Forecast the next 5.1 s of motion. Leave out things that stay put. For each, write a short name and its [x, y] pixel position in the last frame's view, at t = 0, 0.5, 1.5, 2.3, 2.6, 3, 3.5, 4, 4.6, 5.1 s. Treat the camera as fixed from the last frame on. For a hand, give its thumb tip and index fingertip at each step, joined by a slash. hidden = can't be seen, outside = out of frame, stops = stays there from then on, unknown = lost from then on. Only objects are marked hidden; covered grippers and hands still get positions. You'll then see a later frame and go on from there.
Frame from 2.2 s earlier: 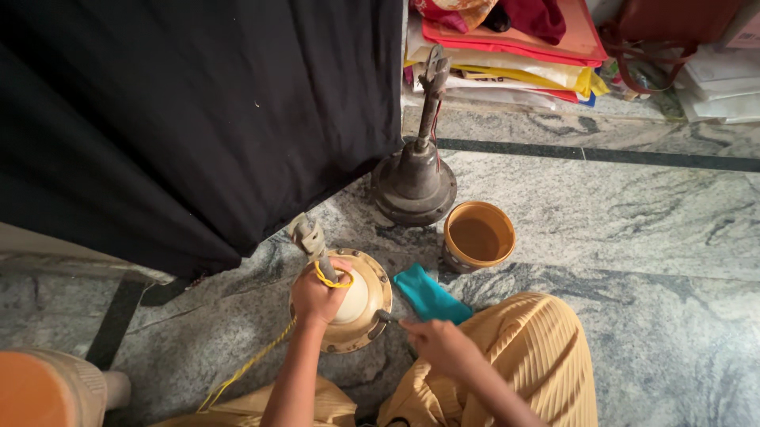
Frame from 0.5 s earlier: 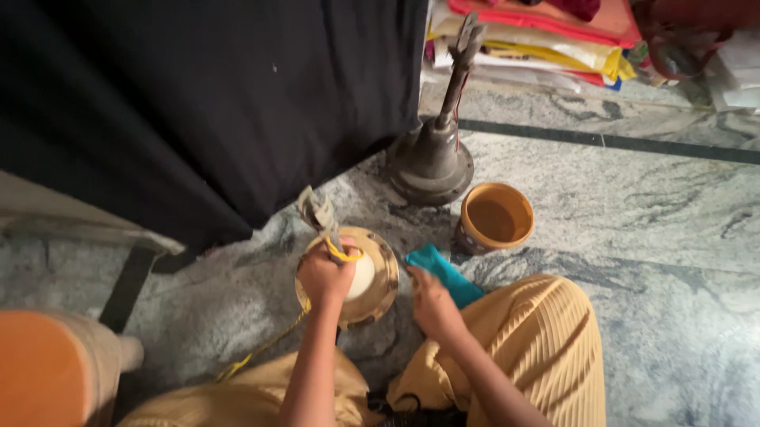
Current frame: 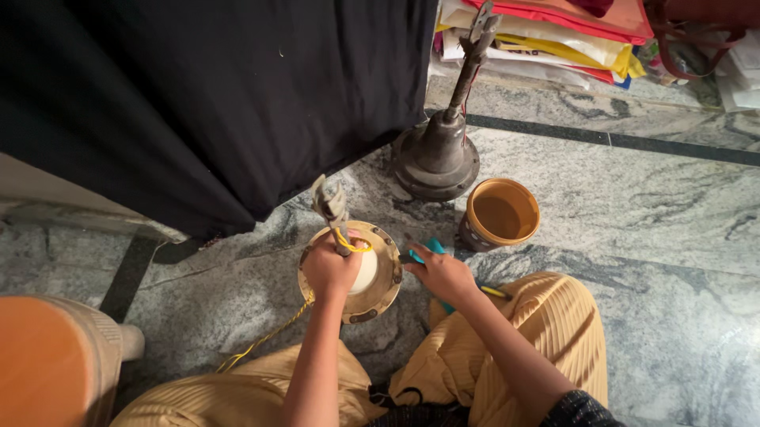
yellow and black toothbrush: [458, 278] [445, 255] [448, 265] [450, 268] [449, 264] [447, 260] [440, 244] [428, 286] [416, 312] [453, 254]
right hand: [412, 266]/[412, 249] [400, 268]/[393, 260] [400, 279]/[400, 274] [406, 279]/[402, 274] [409, 270]/[402, 268] [402, 281]/[402, 274] [402, 279]/[400, 276] [387, 309]/[386, 308] [386, 321]/[367, 312] [424, 263]/[402, 254]

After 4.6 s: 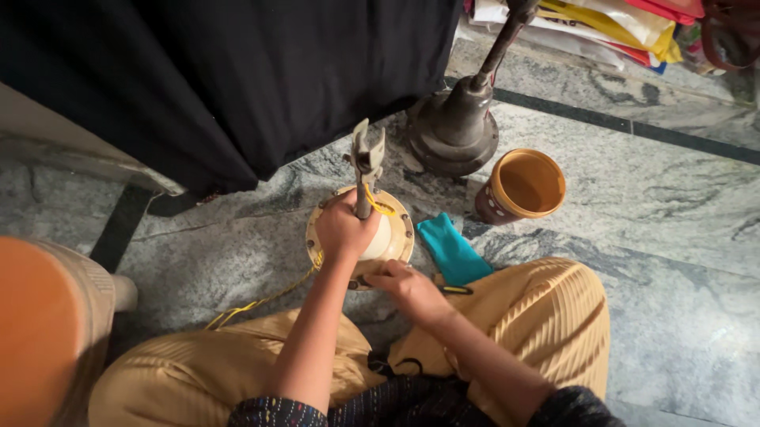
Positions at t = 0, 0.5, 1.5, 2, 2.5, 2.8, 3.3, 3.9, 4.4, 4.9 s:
yellow and black toothbrush: [420, 285] [463, 231] [421, 274] [419, 244] [439, 271] [455, 291] [458, 246] [447, 249] stops
left hand: [377, 201]/[368, 196] [377, 206]/[365, 203] [361, 207]/[351, 205] [363, 209]/[363, 206] stops
right hand: [389, 291]/[371, 280] [432, 238]/[411, 227] [406, 258]/[398, 236] [405, 238]/[390, 215] [420, 260]/[403, 235] [425, 267]/[421, 249] [409, 251]/[401, 240] [407, 245]/[402, 235] [408, 255]/[404, 245] [411, 251]/[404, 243]

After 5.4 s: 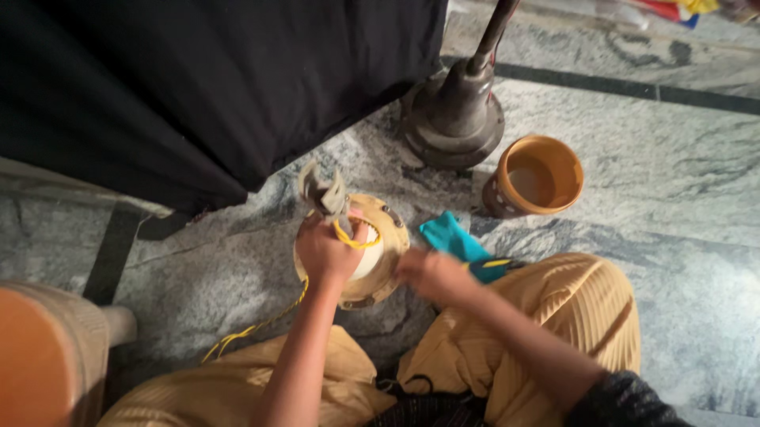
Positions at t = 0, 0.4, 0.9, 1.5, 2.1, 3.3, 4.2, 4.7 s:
yellow and black toothbrush: [461, 268] [443, 273] [446, 290] [448, 279] [432, 284] [389, 274] [389, 272] [425, 288]
right hand: [400, 282]/[398, 274] [386, 292]/[388, 286] [381, 291]/[389, 287] [388, 289]/[391, 289] [383, 298]/[384, 294] [378, 250]/[375, 236] [376, 250]/[378, 230] [408, 274]/[407, 245]

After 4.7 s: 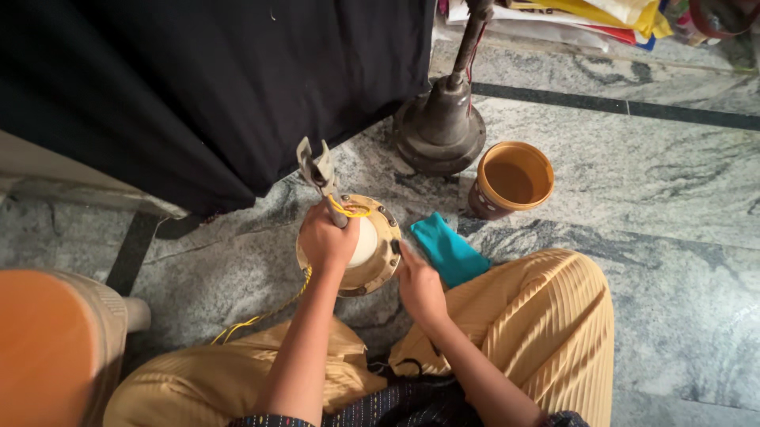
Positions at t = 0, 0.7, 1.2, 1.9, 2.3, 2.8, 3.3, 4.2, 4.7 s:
yellow and black toothbrush: [418, 280] [425, 255] [442, 205] [421, 262] [453, 213] [419, 205] [409, 292] [410, 275] [429, 278]
left hand: [353, 210]/[339, 210] [357, 209]/[340, 212] [360, 208]/[348, 205] [353, 207]/[346, 212] [349, 206]/[341, 213] [339, 211]/[326, 216] [340, 208]/[331, 216] [344, 214]/[333, 221] [342, 212]/[331, 226]
right hand: [402, 267]/[400, 241] [403, 247]/[402, 240] [404, 204]/[399, 197] [401, 284]/[381, 284] [422, 229]/[414, 227] [394, 211]/[383, 206] [390, 281]/[387, 260] [403, 271]/[391, 240] [420, 273]/[409, 247]

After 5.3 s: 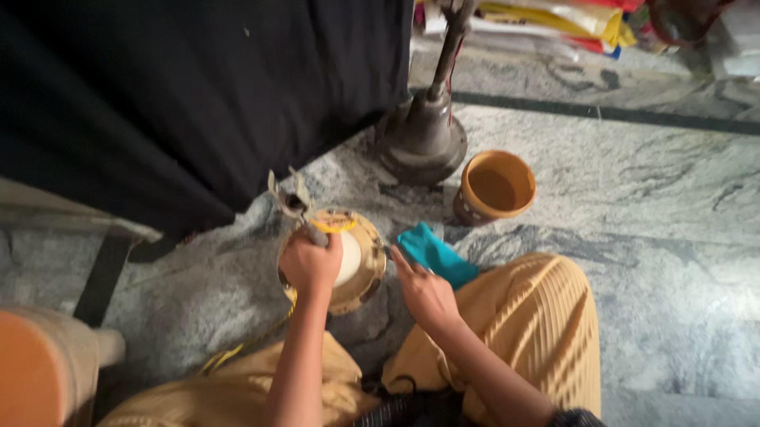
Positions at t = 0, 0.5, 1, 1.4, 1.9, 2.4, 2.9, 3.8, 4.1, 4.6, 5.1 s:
yellow and black toothbrush: [418, 286] [422, 273] [436, 255] [436, 261] [435, 258] [415, 260] [405, 256] [418, 273] [419, 247] [407, 272] [411, 290]
left hand: [330, 225]/[320, 239] [331, 222]/[320, 233] [331, 220]/[319, 231] [329, 217]/[320, 233] [328, 217]/[320, 233] [328, 221]/[320, 236] [332, 222]/[318, 234] [345, 228]/[334, 232] [349, 223]/[340, 232] [339, 223]/[333, 221] [341, 221]/[331, 229]
right hand: [415, 287]/[397, 258] [385, 257]/[382, 238] [385, 253]/[381, 244] [387, 250]/[390, 238] [386, 251]/[384, 238] [385, 239]/[389, 234] [378, 230]/[373, 222] [386, 248]/[377, 233] [378, 228]/[380, 225] [392, 265]/[379, 241] [393, 274]/[379, 254]

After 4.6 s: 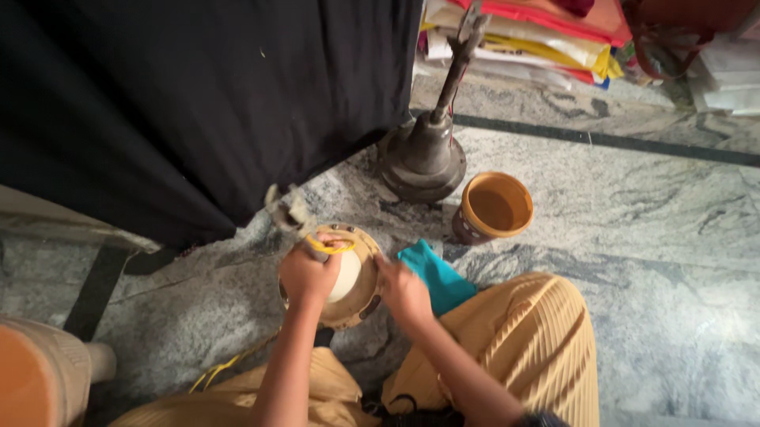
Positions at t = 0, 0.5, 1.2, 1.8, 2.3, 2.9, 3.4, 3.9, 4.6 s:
yellow and black toothbrush: [404, 291] [407, 309] [414, 267] [402, 319] [401, 299] [409, 295] [406, 293] [408, 293] [409, 317]
right hand: [389, 284]/[377, 260] [390, 293]/[376, 272] [393, 256]/[381, 241] [389, 313]/[378, 280] [391, 297]/[378, 267] [401, 284]/[388, 259] [387, 276]/[383, 255] [385, 280]/[384, 264] [389, 300]/[387, 287]

